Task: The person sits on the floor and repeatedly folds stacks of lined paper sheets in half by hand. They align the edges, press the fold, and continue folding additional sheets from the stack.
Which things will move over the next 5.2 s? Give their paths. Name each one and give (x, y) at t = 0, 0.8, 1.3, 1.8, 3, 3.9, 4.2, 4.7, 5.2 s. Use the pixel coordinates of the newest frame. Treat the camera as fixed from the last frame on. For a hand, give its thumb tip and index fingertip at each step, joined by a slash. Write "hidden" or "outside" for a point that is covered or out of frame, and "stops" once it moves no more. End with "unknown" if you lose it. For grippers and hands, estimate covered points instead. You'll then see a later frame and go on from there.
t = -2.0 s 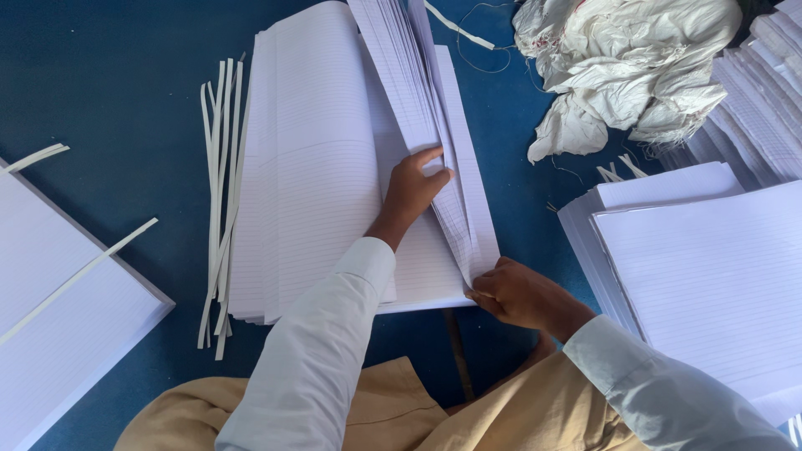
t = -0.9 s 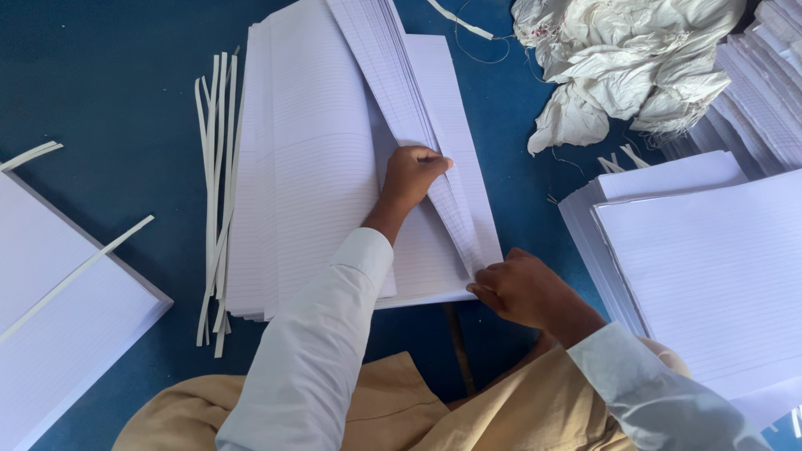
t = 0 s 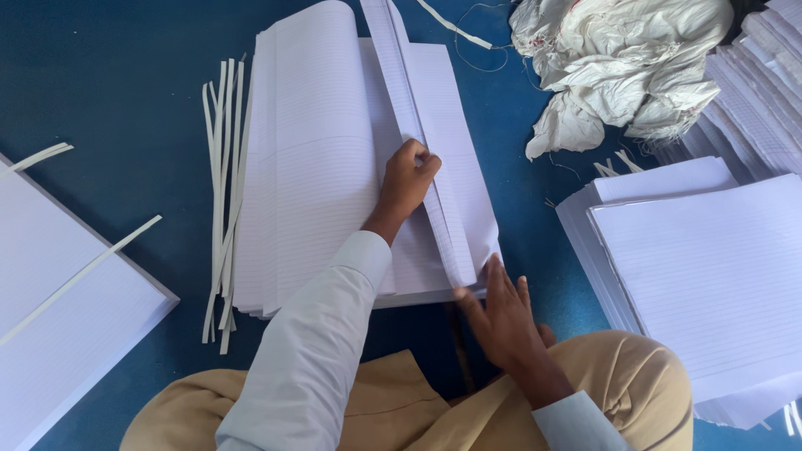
bunch of lined paper sheets: (414, 130) (425, 133) (420, 131) (417, 130) (401, 154) (338, 151) (330, 154) stops
left hand: (436, 158)/(427, 160) (436, 154)/(444, 147) (440, 159)/(435, 165) (437, 158)/(434, 164) (402, 147)/(394, 131) (305, 146)/(315, 132) (296, 152)/(305, 141) (303, 165)/(287, 160) (432, 169)/(435, 167)
right hand: (459, 288)/(499, 254) (467, 267)/(476, 280) (477, 275)/(484, 260) (488, 263)/(507, 246) (427, 272)/(436, 280) (404, 250)/(405, 236) (366, 250)/(380, 215) (347, 278)/(365, 220) (344, 276)/(362, 248)

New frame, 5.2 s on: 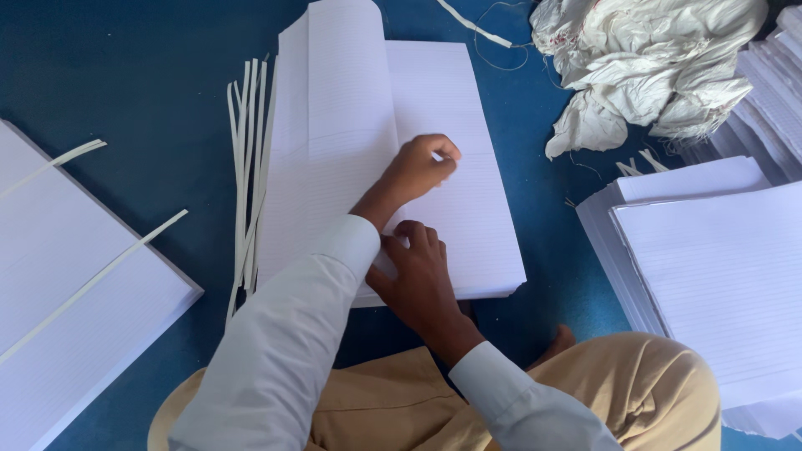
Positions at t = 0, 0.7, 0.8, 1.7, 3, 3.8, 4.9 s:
left hand: (452, 164)/(455, 162) (472, 196)/(474, 196) (472, 196)/(475, 199) (471, 199)/(471, 197) (470, 200)/(469, 196) (471, 199)/(472, 197) (433, 137)/(433, 151)
right hand: (366, 267)/(383, 240) (443, 249)/(439, 240) (470, 233)/(471, 224) (509, 259)/(518, 260) (507, 255)/(515, 258) (511, 261)/(514, 289) (462, 273)/(482, 288)

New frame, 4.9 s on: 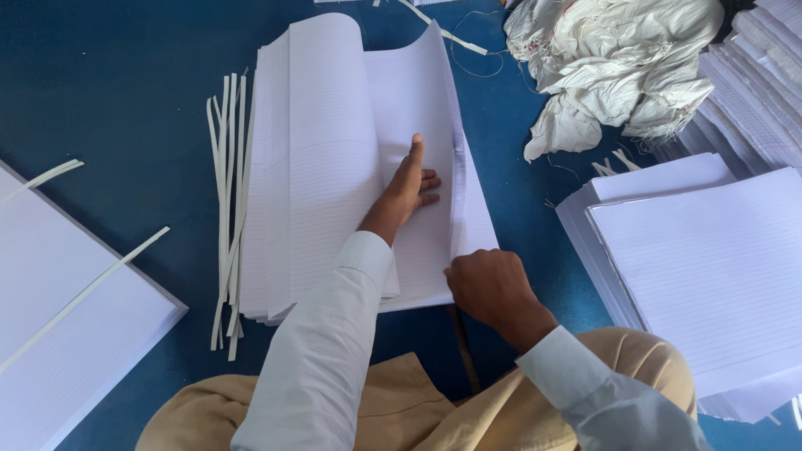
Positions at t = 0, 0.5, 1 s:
left hand: (417, 138)/(418, 152) (400, 131)/(409, 151) (393, 133)/(405, 153)
right hand: (449, 272)/(470, 286) (472, 288)/(478, 292) (467, 289)/(484, 293)

